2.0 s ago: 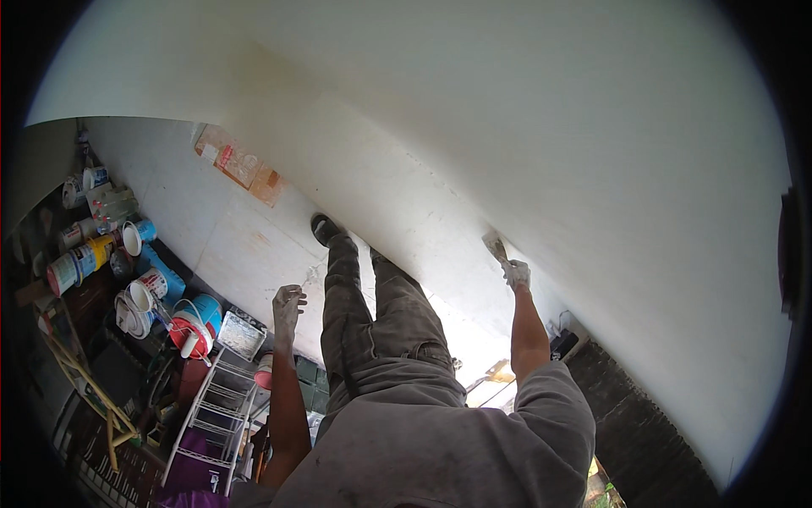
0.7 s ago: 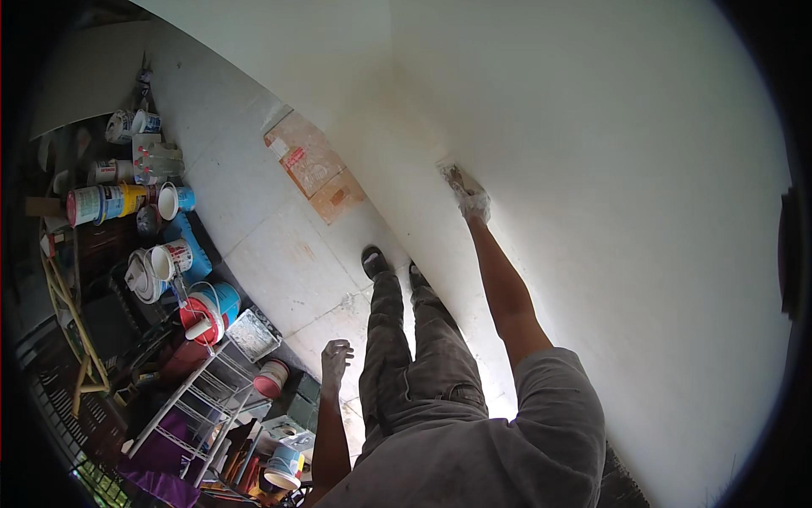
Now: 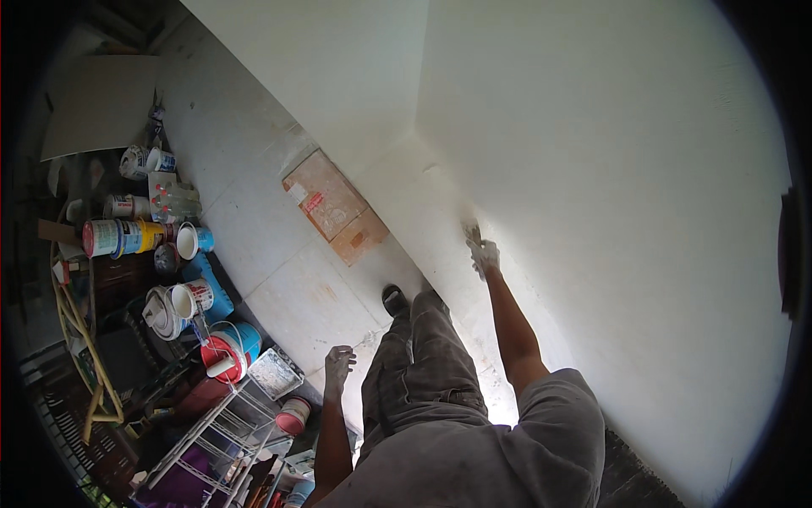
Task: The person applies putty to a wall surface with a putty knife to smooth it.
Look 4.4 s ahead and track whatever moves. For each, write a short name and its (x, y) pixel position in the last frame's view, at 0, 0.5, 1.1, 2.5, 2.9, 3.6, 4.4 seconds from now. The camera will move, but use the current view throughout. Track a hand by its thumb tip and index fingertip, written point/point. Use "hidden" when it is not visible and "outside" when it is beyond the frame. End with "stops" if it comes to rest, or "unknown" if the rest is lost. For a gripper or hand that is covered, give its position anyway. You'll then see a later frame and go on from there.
metal putty knife: (476, 240) (461, 201) (478, 254) (394, 169) (463, 317) (423, 206) (453, 282)
left hand: (351, 352)/(350, 348) (356, 339)/(356, 336) (353, 334)/(352, 332) (343, 353)/(341, 350) (340, 351)/(339, 356) (332, 340)/(334, 353) (347, 362)/(345, 366)
right hand: (467, 239)/(476, 240) (459, 202)/(463, 204) (475, 262)/(481, 266) (413, 187)/(417, 197) (463, 323)/(467, 331) (425, 215)/(427, 223) (455, 291)/(459, 297)

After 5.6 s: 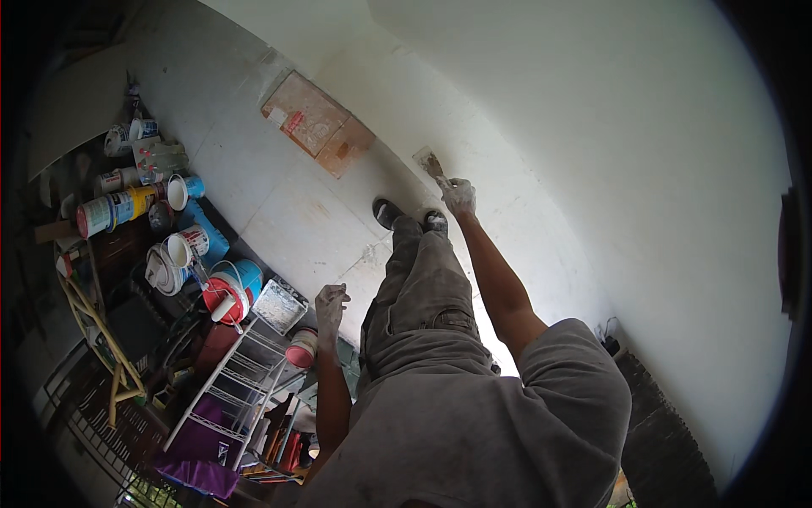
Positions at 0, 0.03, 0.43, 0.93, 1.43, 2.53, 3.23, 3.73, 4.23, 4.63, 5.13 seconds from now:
metal putty knife: (435, 170) (434, 170) (436, 170) (434, 166) (435, 166) (438, 179) (478, 247) (489, 264) (510, 219) (525, 273) (498, 291)
left hand: (344, 286)/(343, 290) (344, 286)/(343, 290) (340, 286)/(340, 289) (340, 284)/(340, 288) (340, 281)/(340, 284) (351, 239)/(355, 241) (469, 233)/(468, 213) (481, 250)/(473, 241) (381, 176)/(385, 167) (404, 82)/(400, 85) (395, 62)/(392, 51)
right hand: (438, 177)/(446, 186) (438, 177)/(446, 185) (441, 177)/(448, 185) (439, 175)/(447, 183) (440, 175)/(449, 183) (457, 191)/(451, 211) (505, 256)/(494, 274) (516, 269)/(507, 276) (520, 233)/(517, 251) (525, 280)/(519, 295) (496, 299)/(490, 314)

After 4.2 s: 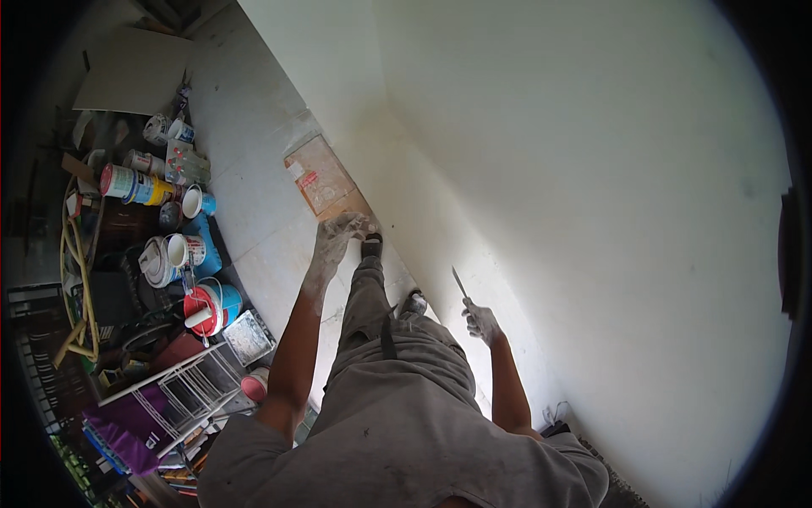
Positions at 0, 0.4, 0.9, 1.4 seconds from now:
metal putty knife: (461, 287) (474, 344) (445, 353) (458, 351)
left hand: (360, 223)/(364, 218) (399, 165)/(395, 167) (399, 148)/(399, 139) (389, 145)/(390, 143)
right hand: (466, 299)/(463, 316) (471, 348)/(465, 363) (441, 359)/(434, 373) (454, 358)/(448, 371)

